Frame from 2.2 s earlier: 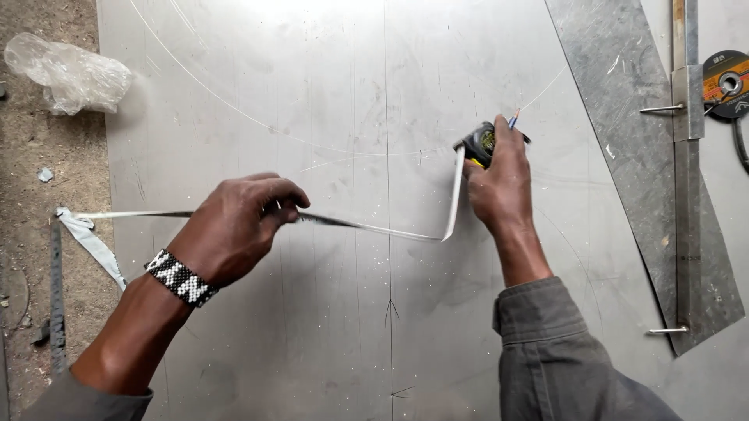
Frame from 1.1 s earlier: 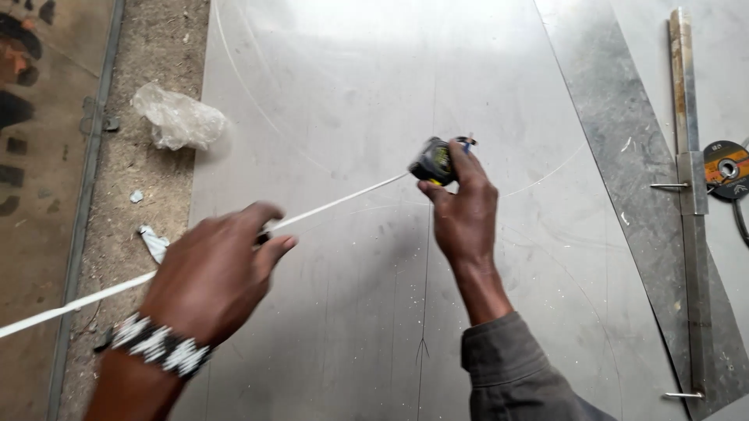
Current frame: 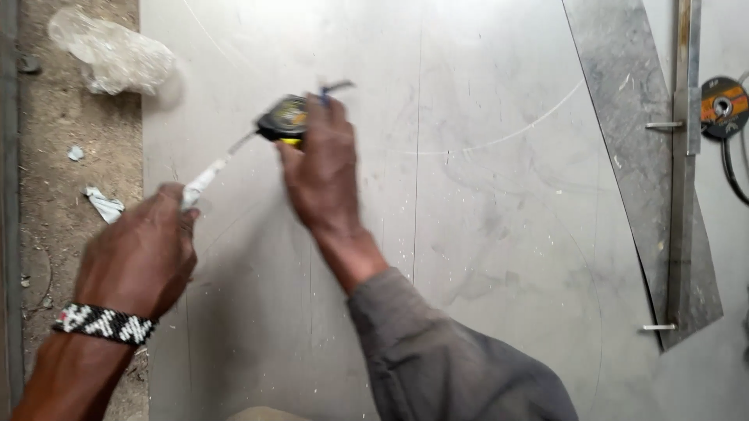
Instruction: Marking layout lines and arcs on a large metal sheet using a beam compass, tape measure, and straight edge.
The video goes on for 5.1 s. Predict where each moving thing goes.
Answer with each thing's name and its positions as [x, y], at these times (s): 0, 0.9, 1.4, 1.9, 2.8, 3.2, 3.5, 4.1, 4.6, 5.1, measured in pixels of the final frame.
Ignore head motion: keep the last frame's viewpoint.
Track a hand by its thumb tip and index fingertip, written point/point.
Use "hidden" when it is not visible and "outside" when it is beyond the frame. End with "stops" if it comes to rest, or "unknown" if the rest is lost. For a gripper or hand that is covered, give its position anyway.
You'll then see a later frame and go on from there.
black and yellow tape measure: [284, 120] [145, 248] [125, 245] stops
long flat metal straight edge strip: [638, 146] [638, 146] [638, 146] [648, 116] [669, 150] [616, 156] [607, 157] [470, 164] [452, 155] [491, 139]
metal beam compass: [685, 146] [685, 146] [696, 149] outside stops
left hand: [192, 218]/[181, 218] [184, 246]/[158, 224] [435, 173]/[435, 150] [446, 177]/[440, 99] [545, 186]/[531, 163] [554, 174]/[535, 161] [559, 147]/[544, 155] [435, 180]/[433, 194] [413, 175]/[396, 205] [460, 45]/[465, 64]
right hand: [281, 142]/[306, 92] [561, 203]/[576, 193] [684, 243]/[701, 268] [741, 212]/[737, 233] [659, 233]/[671, 249] [654, 229]/[664, 240] [623, 228]/[632, 246] [516, 242]/[548, 260] [498, 233]/[529, 248] [534, 259]/[527, 261]

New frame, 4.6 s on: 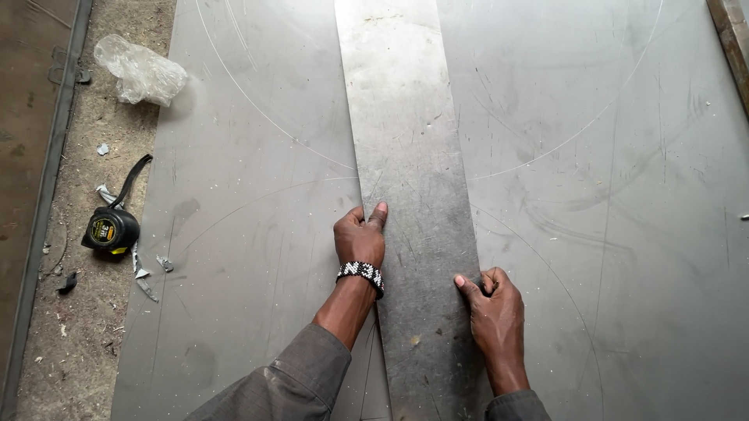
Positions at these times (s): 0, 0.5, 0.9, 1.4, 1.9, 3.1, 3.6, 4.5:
long flat metal straight edge strip: [412, 187] [444, 175] [381, 183] [370, 142] [369, 36] [376, 80] [369, 84] [373, 90]
left hand: [383, 204]/[357, 230] [392, 80]/[421, 99] [347, 131]/[316, 135] [369, 49]/[377, 6] outside outside outside outside
right hand: [460, 276]/[491, 297] [466, 306]/[454, 306] [451, 233]/[457, 259] [437, 220]/[443, 245] [436, 217]/[441, 244] [445, 216]/[446, 232] [414, 225]/[418, 175] [422, 215]/[424, 173]

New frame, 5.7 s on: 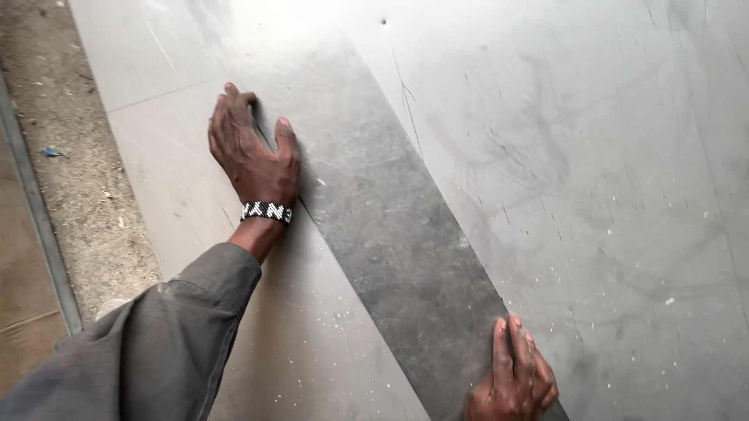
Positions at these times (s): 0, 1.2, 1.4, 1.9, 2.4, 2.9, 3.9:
long flat metal straight edge strip: [372, 205] [390, 175] [391, 178] [394, 197] [398, 203] stops
left hand: [281, 125]/[244, 89] [313, 119]/[294, 73] [311, 119]/[298, 78] [307, 126]/[294, 90] unknown
right hand: [520, 355]/[500, 323] [514, 336]/[514, 320] [512, 336]/[511, 321] [514, 345]/[510, 321] [521, 352]/[512, 321] [521, 350]/[511, 319] [511, 349]/[505, 322]

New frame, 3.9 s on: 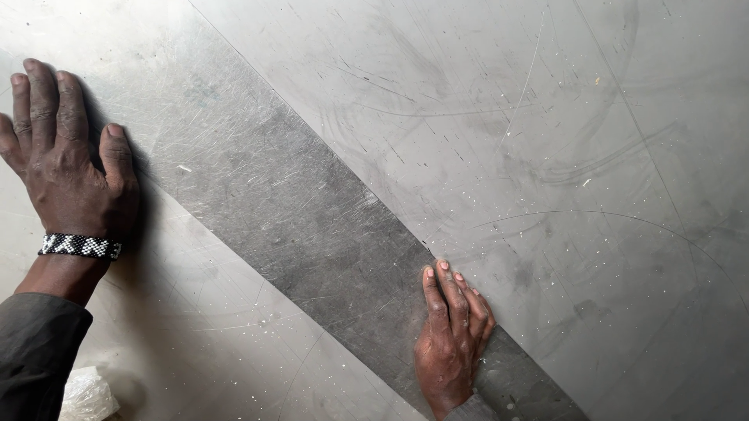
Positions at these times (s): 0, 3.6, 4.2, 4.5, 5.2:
long flat metal straight edge strip: [262, 191] [243, 152] [244, 164] [243, 165] [245, 153]
left hand: [117, 128]/[68, 73] [124, 119]/[54, 61] [125, 121]/[62, 68] [125, 120]/[62, 71] [121, 121]/[53, 65]

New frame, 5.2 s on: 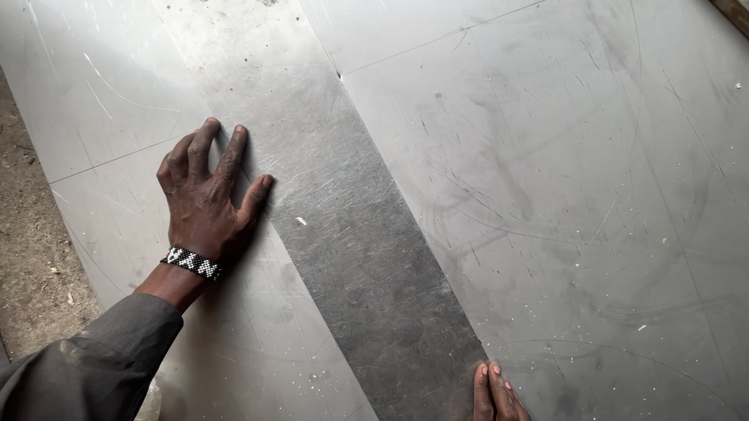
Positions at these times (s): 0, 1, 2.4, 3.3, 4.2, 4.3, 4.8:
long flat metal straight edge strip: [348, 225] [348, 235] [355, 236] [353, 238] [327, 202] stops
left hand: [270, 181]/[243, 133] [272, 184]/[246, 143] [441, 305]/[357, 201] [436, 295]/[356, 202] [419, 302]/[351, 203] [418, 295]/[351, 202] [420, 274]/[350, 201]
right hand: [480, 371]/[483, 369] [489, 397]/[483, 371] [503, 361]/[497, 351] [463, 303]/[462, 316] [353, 107]/[354, 114] [346, 94]/[344, 99] [334, 81]/[337, 94]

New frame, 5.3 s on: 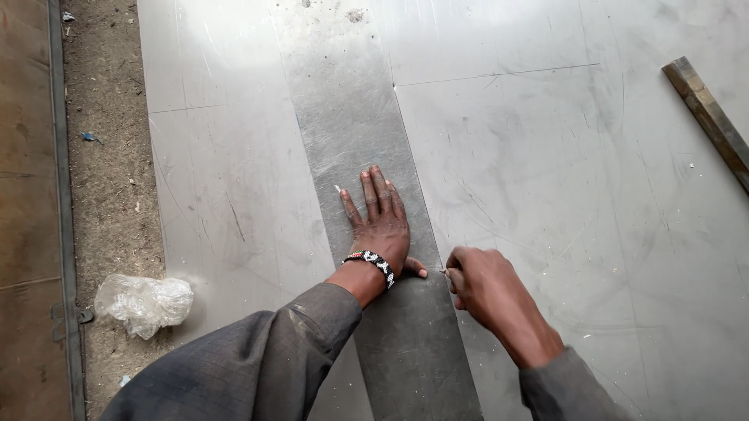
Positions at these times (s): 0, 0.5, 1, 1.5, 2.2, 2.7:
blue pencil: [445, 271] [506, 394] [504, 415] outside [533, 261] [540, 238]
long flat metal straight edge strip: [370, 187] [384, 237] [393, 266] [400, 264] [344, 198] [334, 146]
left hand: [433, 268]/[388, 183] [401, 240]/[373, 194] [346, 228]/[331, 239] [363, 233]/[318, 228] [383, 174]/[367, 140] [388, 82]/[367, 56]
right hand: [455, 268]/[453, 287] [476, 415]/[493, 393] outside/[481, 414] outside [519, 274]/[513, 270] [514, 247]/[520, 252]

